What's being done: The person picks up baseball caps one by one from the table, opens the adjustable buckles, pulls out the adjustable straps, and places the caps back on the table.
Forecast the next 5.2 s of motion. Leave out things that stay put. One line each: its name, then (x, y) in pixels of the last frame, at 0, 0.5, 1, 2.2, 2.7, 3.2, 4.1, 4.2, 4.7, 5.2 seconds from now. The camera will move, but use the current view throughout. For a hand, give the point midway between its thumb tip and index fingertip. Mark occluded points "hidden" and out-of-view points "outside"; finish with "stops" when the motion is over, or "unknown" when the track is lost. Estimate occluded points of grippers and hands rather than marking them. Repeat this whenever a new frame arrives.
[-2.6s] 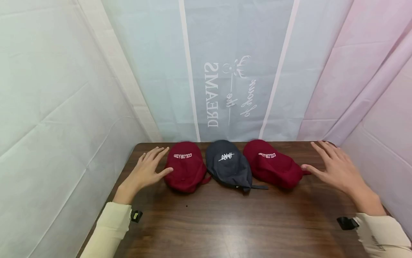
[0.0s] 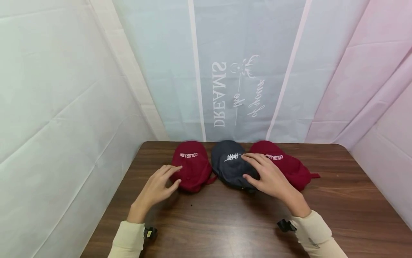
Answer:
left hand: (183, 176) (183, 178) (184, 179) (184, 187) (185, 187) (184, 187) (184, 181) (184, 180) (183, 176) (182, 171)
right hand: (246, 169) (236, 171) (226, 173) (205, 180) (204, 183) (205, 184) (205, 178) (205, 177) (204, 174) (205, 170)

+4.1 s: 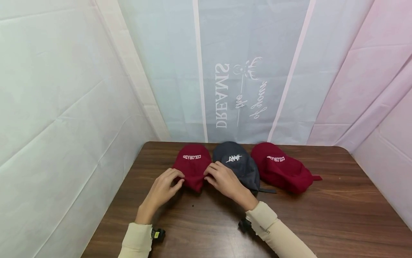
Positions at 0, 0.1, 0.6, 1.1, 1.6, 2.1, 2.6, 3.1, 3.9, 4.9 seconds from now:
maroon Colorado baseball cap: (193, 167) (193, 167) (194, 167) (194, 168) (195, 168) (196, 168) (196, 167) (198, 165) (201, 161) (203, 167)
left hand: (186, 181) (186, 180) (185, 176) (184, 171) (184, 175) (193, 180) (191, 176) (189, 175) (193, 170) (195, 161)
right hand: (207, 178) (207, 178) (207, 174) (207, 171) (209, 168) (212, 162) (211, 160) (217, 158) (211, 169) (217, 159)

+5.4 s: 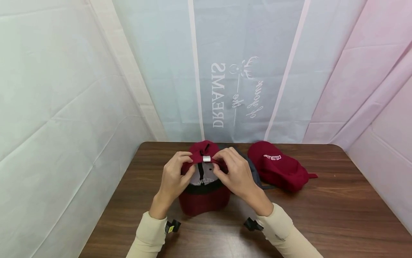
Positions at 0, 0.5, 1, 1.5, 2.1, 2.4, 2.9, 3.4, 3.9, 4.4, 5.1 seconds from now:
maroon Colorado baseball cap: (204, 178) (210, 182) (218, 185) (226, 189) (232, 194) (232, 195) (232, 198) stops
left hand: (195, 162) (203, 165) (212, 167) (219, 168) (231, 167) (239, 168) (238, 168) (235, 166) (234, 166) (229, 164) (232, 170)
right hand: (217, 162) (225, 165) (234, 167) (242, 168) (246, 166) (243, 167) (241, 168) (242, 168) (240, 170) (242, 169) (244, 167)

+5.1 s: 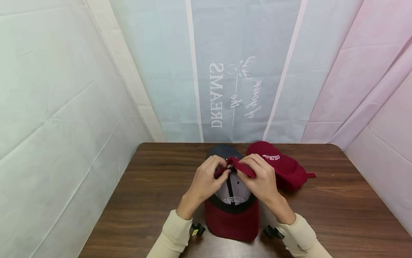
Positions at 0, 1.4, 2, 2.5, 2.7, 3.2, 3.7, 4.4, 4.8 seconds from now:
left hand: (231, 170) (228, 172) (227, 172) (226, 171) (226, 171) (229, 169) (230, 170) (224, 169) (219, 167)

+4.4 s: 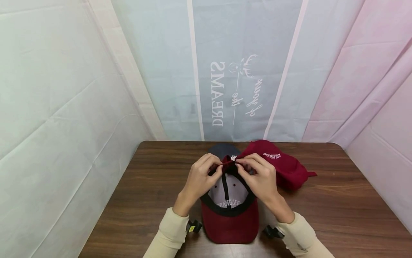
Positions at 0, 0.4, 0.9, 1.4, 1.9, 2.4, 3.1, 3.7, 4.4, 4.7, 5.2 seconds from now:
left hand: (225, 167) (220, 166) (220, 164) (232, 164) (235, 166) (234, 167) (232, 167) (223, 164) (225, 167) (229, 172) (230, 175)
right hand: (240, 164) (245, 162) (244, 163) (243, 166) (241, 167) (242, 168) (243, 166) (248, 164) stops

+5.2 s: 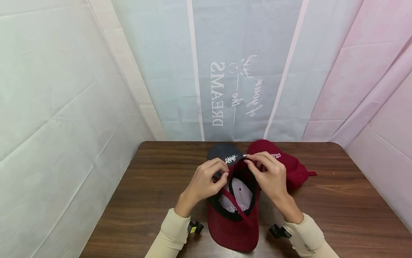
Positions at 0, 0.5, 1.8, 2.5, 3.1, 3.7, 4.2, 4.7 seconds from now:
maroon Colorado baseball cap: (234, 205) (234, 206) (224, 204) (215, 197) (208, 193) (204, 193) (201, 187) (195, 175)
left hand: (230, 176) (235, 172) (219, 162) (206, 157) (195, 154) (190, 154) (184, 152) (176, 149)
right hand: (250, 161) (247, 164) (238, 171) (235, 174) (233, 182) (230, 188) (226, 185) (219, 176)

